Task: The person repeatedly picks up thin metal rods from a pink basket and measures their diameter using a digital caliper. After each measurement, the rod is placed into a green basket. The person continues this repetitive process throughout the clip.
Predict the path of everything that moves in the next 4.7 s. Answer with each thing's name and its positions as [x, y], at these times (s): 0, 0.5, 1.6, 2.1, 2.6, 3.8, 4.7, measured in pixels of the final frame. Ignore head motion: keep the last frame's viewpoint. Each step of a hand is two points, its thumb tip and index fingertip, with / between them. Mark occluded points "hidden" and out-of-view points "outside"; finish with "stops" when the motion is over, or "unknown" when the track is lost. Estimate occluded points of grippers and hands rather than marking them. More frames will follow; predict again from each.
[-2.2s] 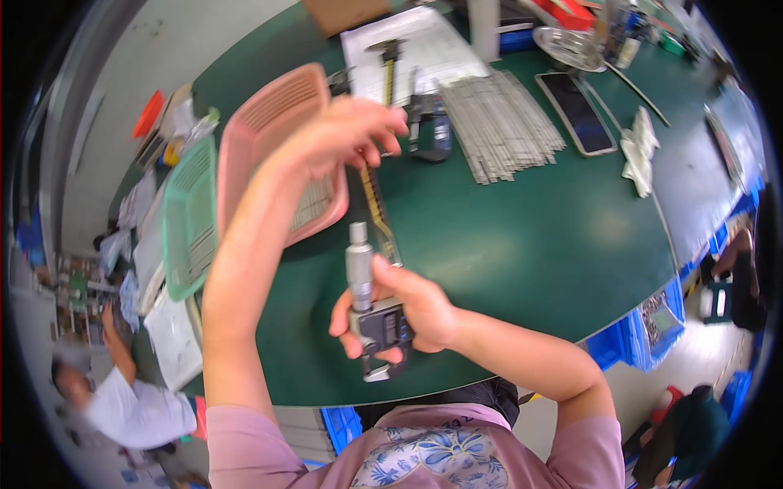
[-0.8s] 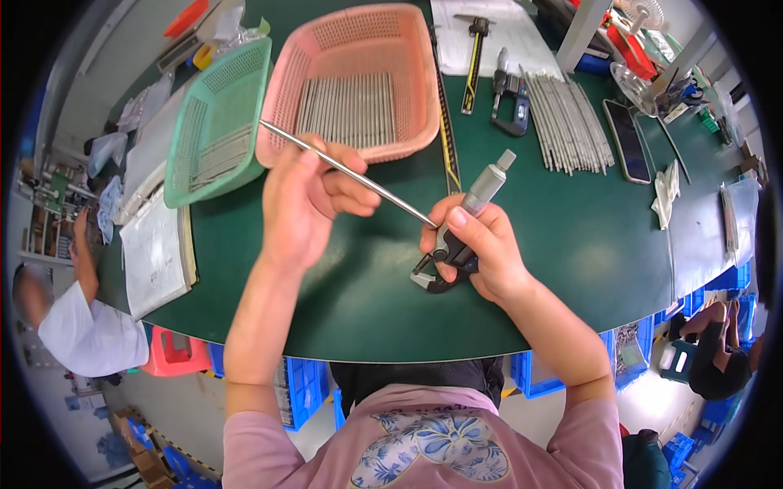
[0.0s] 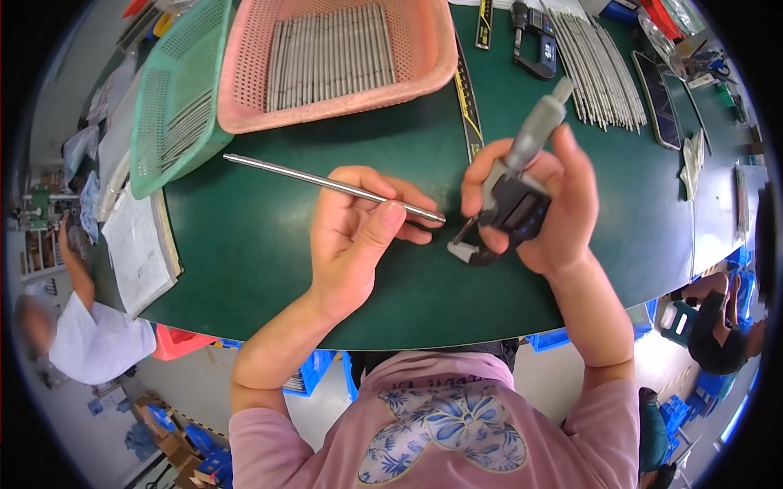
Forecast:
thin metal rod: [335, 186] [358, 193] [364, 202] [363, 209] [362, 215] stops
left hand: [391, 205]/[388, 186] [418, 221]/[411, 202] [429, 237]/[410, 208] [432, 244]/[417, 211] [436, 249]/[423, 225] stops
right hand: [561, 124]/[475, 180] [563, 118]/[491, 159] [552, 118]/[474, 165] [556, 114]/[479, 174] [549, 116]/[467, 168] [552, 117]/[470, 169] [551, 116]/[469, 177]

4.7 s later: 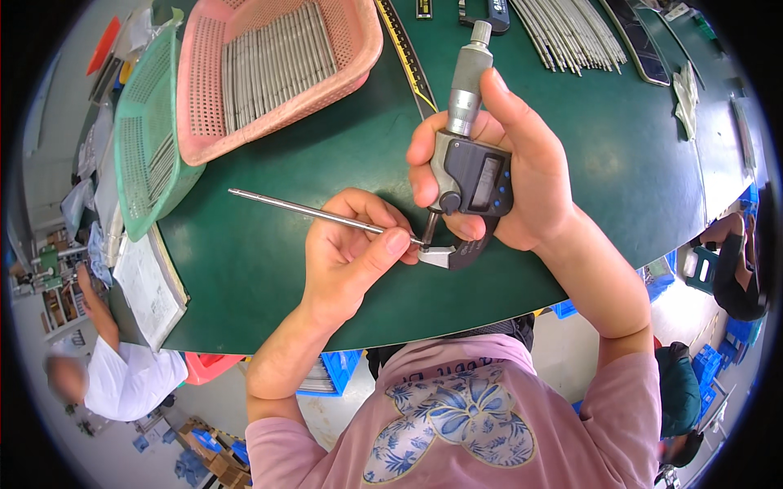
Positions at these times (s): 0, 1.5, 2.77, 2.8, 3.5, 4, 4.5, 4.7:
grey digital micrometer: [467, 171] [469, 175] [479, 155] [478, 157] [474, 162] [464, 170] [409, 232] [391, 257]
thin metal rod: [328, 216] [274, 202] [317, 202] [318, 203] [317, 209] [316, 211] outside outside
left hand: [402, 234]/[387, 221] [360, 236]/[359, 216] [349, 197]/[357, 196] [349, 198]/[357, 197] [355, 207]/[360, 206] [348, 209]/[352, 211] outside outside
right hand: [498, 70]/[419, 158] [500, 70]/[402, 146] [512, 70]/[439, 129] [512, 70]/[438, 130] [515, 66]/[431, 139] [499, 73]/[419, 155] [409, 142]/[364, 242] [373, 189]/[350, 276]

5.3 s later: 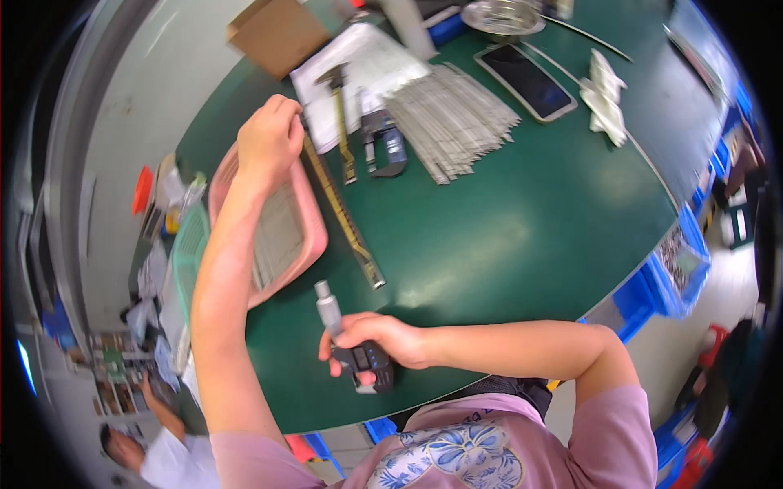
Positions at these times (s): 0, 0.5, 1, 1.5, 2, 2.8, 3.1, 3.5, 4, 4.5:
grey digital micrometer: [357, 356] [364, 348] [357, 353] [347, 342] [375, 293] [381, 291] [376, 293] [372, 297] [381, 293] [377, 298]
thin metal rod: hidden hidden hidden [259, 225] [270, 322] [302, 330] [302, 331] [310, 329] stops
left hand: [296, 122]/[299, 116] [279, 199]/[273, 191] [291, 189]/[277, 178] [289, 245]/[289, 236] [283, 321]/[280, 310] [325, 336]/[322, 325] [325, 339]/[322, 325] [347, 341]/[335, 325] [346, 337]/[339, 327] [353, 341]/[341, 327]
right hand: [341, 338]/[329, 358] [351, 365]/[347, 352] [351, 371]/[347, 351] [343, 364]/[342, 351] [379, 227]/[347, 282] [385, 226]/[352, 283] [380, 225]/[352, 288] [372, 228]/[351, 294] [383, 228]/[349, 287] [376, 225]/[351, 292]

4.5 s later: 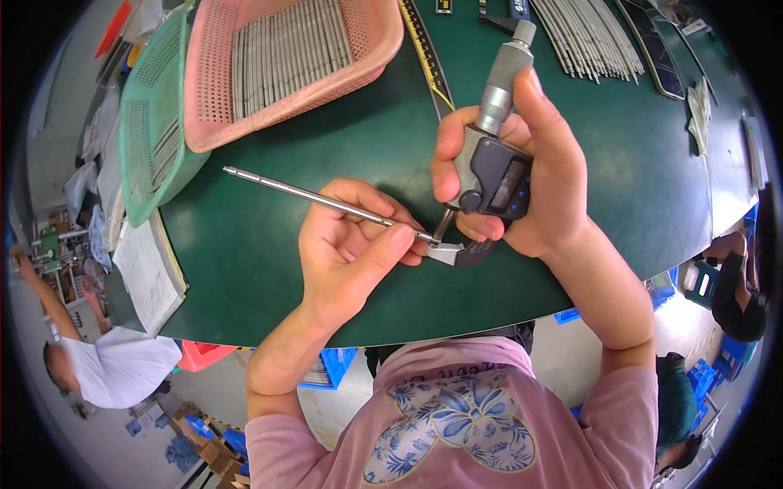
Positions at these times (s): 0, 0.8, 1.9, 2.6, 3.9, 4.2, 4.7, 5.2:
grey digital micrometer: [491, 170] [482, 169] hidden [478, 170] [486, 172] [484, 175] [460, 175] [472, 169]
thin metal rod: [332, 202] [329, 214] [332, 208] [327, 221] [331, 215] [331, 215] [318, 206] [333, 189]
left hand: [402, 230]/[380, 202] [405, 241]/[377, 207] [413, 235]/[391, 214] [411, 251]/[391, 223] [419, 245]/[403, 223] [414, 246]/[398, 225] [403, 234]/[387, 219] [413, 212]/[401, 201]
right hand: [535, 65]/[443, 147] [515, 77]/[432, 144] unknown

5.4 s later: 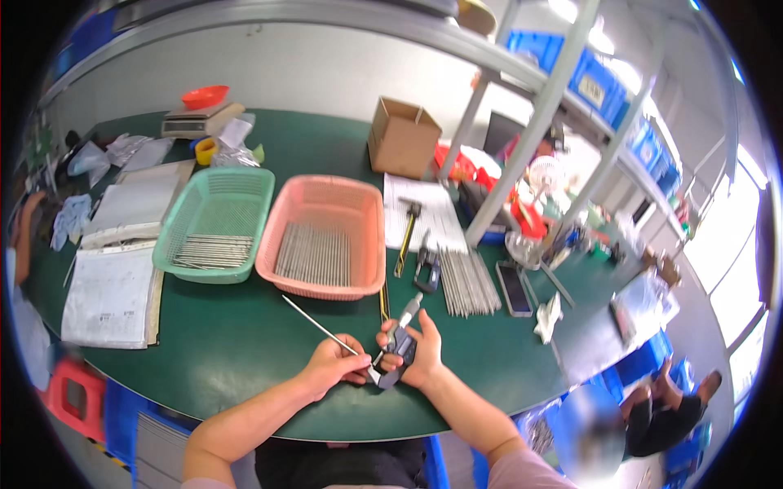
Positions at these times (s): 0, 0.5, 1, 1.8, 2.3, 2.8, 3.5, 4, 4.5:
left hand: [369, 359]/[361, 356] [384, 360]/[377, 359] [372, 358]/[366, 357] [364, 368]/[359, 358] stops
right hand: [425, 312]/[388, 329] [433, 305]/[404, 326] [421, 305]/[387, 321] [420, 305]/[385, 325] [415, 307]/[377, 332] [420, 307]/[385, 327] [418, 309]/[379, 330] [418, 311]/[383, 327] [418, 309]/[385, 326]

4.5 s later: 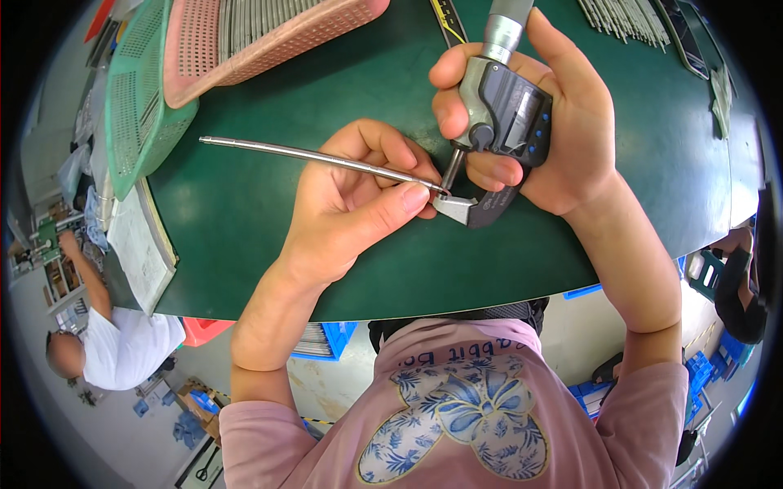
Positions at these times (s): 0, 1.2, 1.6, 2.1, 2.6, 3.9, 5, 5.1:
grey digital micrometer: [500, 105] [546, 106] [579, 75] [507, 119] [527, 96] [516, 98] [510, 103] [512, 105]
thin metal rod: [325, 158] [427, 80] [390, 107] [323, 108] [331, 138] [334, 134] [336, 153] [337, 153]
left hand: [424, 191]/[407, 160] [420, 195]/[441, 180] [345, 168]/[380, 85] [398, 105]/[402, 91] [396, 153]/[410, 141] [412, 157]/[409, 139] [424, 185]/[403, 155] [426, 186]/[406, 156]
right hand: [533, 11]/[452, 66] [613, 10]/[483, 7] [615, 13]/[523, 9] [559, 35]/[435, 65] [567, 9]/[478, 51] [561, 6]/[458, 73] [545, 6]/[472, 63] [541, 6]/[469, 65]

